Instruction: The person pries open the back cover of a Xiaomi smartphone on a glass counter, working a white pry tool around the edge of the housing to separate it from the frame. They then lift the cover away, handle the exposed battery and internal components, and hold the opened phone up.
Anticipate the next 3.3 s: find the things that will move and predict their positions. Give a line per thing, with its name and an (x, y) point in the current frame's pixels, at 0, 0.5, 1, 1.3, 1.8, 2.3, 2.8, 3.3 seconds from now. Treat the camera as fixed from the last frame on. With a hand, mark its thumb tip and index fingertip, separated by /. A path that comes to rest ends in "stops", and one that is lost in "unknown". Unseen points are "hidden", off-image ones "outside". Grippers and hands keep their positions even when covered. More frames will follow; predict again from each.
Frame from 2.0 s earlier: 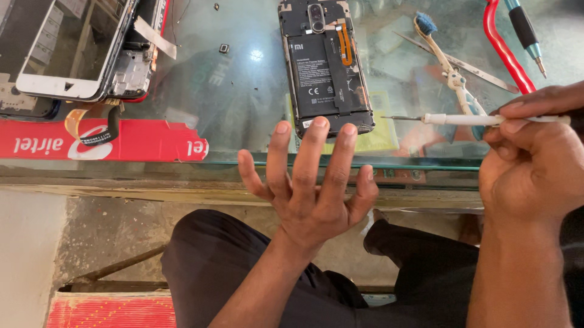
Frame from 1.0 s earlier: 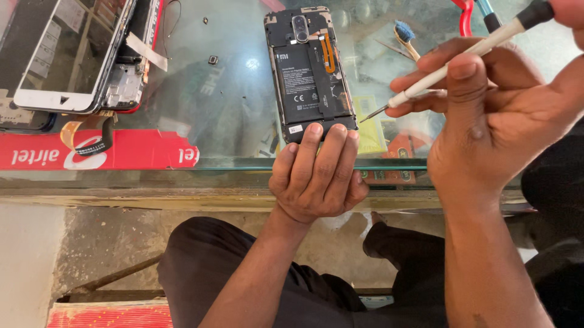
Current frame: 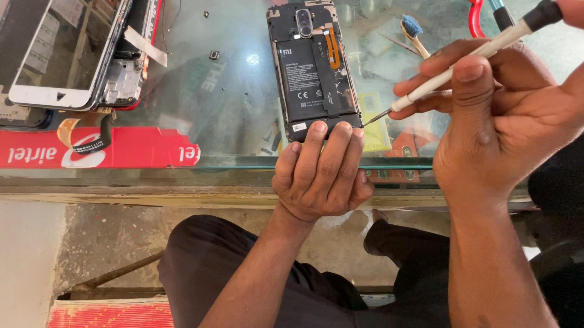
white precision screwdriver with black cap: (464, 64) (465, 62) (404, 58) (385, 46) (411, 55) (429, 55) (423, 65) (419, 65)
right hand: (476, 85)/(485, 51) (469, 73)/(487, 40) (394, 93)/(457, 23) (375, 80)/outside (384, 92)/outside (388, 93)/(492, 7) (406, 90)/outside (387, 106)/outside

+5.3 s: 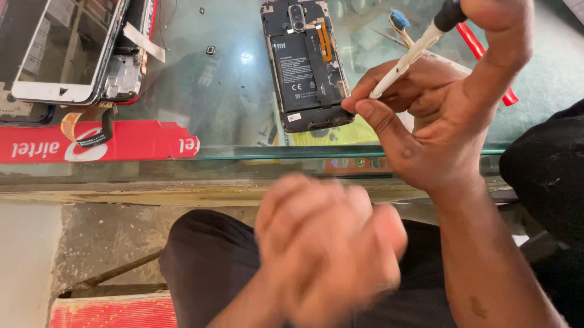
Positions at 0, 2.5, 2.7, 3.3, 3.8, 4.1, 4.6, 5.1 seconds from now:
white precision screwdriver with black cap: (409, 58) (412, 52) (413, 51) (451, 53) (447, 58) (473, 66) (383, 92) (346, 107)
right hand: (361, 97)/(481, 4) (386, 95)/(509, 12) (385, 97)/(510, 3) (390, 80)/(404, 74) (389, 87)/(403, 87) (406, 65)/(424, 56) (361, 83)/(351, 75) (328, 98)/(331, 88)

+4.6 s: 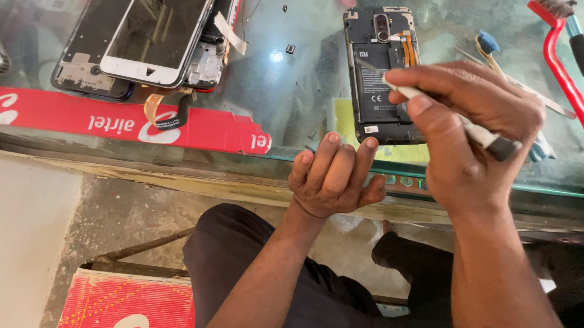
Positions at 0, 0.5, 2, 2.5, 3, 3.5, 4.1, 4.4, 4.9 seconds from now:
white precision screwdriver with black cap: (443, 113) (399, 122) (508, 149) (507, 143) (488, 144) (480, 149) (476, 152) stops
right hand: (420, 101)/(411, 91) (381, 111)/(387, 102) (473, 141)/(488, 137) (469, 136)/(482, 132) (454, 148)/(460, 137) (445, 152)/(453, 142) (441, 150)/(445, 135) (437, 150)/(445, 138) (433, 150)/(439, 138)

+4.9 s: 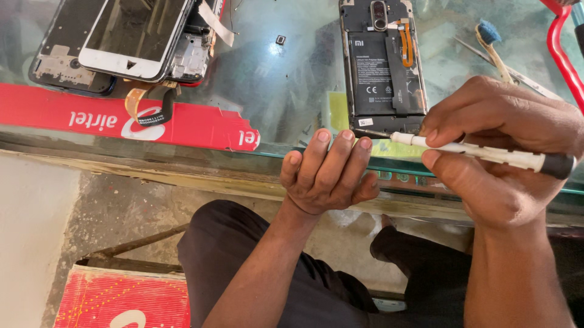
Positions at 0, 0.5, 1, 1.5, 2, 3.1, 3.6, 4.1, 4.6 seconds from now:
white precision screwdriver with black cap: (473, 150) (470, 151) (474, 148) (478, 137) (482, 131) (407, 54) (406, 54) (405, 56) (402, 61)
right hand: (432, 147)/(438, 135) (432, 149)/(434, 135) (441, 148)/(446, 136) (443, 140)/(453, 131) (442, 133)/(459, 122) (383, 73)/outside (384, 72)/outside (373, 89)/outside (377, 95)/outside

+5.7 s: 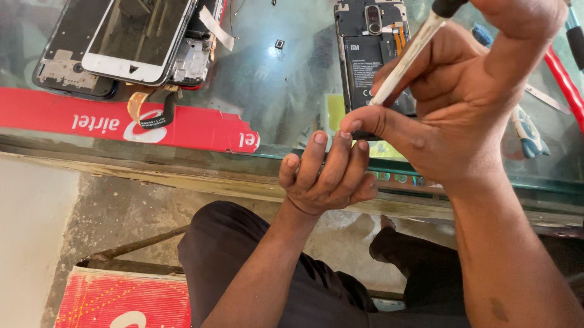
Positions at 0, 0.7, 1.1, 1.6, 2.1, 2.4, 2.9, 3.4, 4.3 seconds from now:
white precision screwdriver with black cap: (405, 60) (400, 63) (406, 59) (405, 62) (401, 63) (399, 65) (294, 45) (294, 45) (345, 2)
left hand: (366, 179)/(363, 139) (368, 177)/(360, 138) (369, 177)/(361, 139) (368, 176)/(359, 138) (368, 176)/(359, 138) (369, 176)/(360, 139) (370, 175)/(364, 136) (375, 174)/(377, 137) (375, 171)/(370, 135)
right hand: (362, 123)/(472, 0) (365, 121)/outside (367, 115)/(470, 10) (363, 109)/outside (361, 109)/outside (365, 109)/(459, 14) (367, 93)/(403, 54) (347, 41)/(346, 29) outside

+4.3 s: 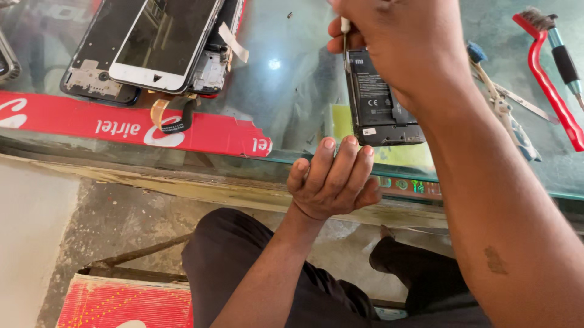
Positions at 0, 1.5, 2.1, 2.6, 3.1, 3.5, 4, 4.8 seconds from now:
white precision screwdriver with black cap: (346, 22) (445, 59) (414, 66) (404, 76) (391, 83) (390, 94) (365, 89) (464, 62)
left hand: (374, 182)/(369, 147) (368, 179)/(360, 144) (368, 180)/(358, 143) (369, 180)/(359, 143) (369, 181)/(358, 144) (368, 182)/(357, 143) (367, 175)/(351, 146) (365, 171)/(358, 138)
right hand: outside (411, 85)/(433, 64) (371, 87)/(430, 23) (377, 104)/(444, 13) (360, 115)/(443, 2) (354, 119)/(432, 32) (354, 119)/(410, 58) (429, 90)/(526, 19)

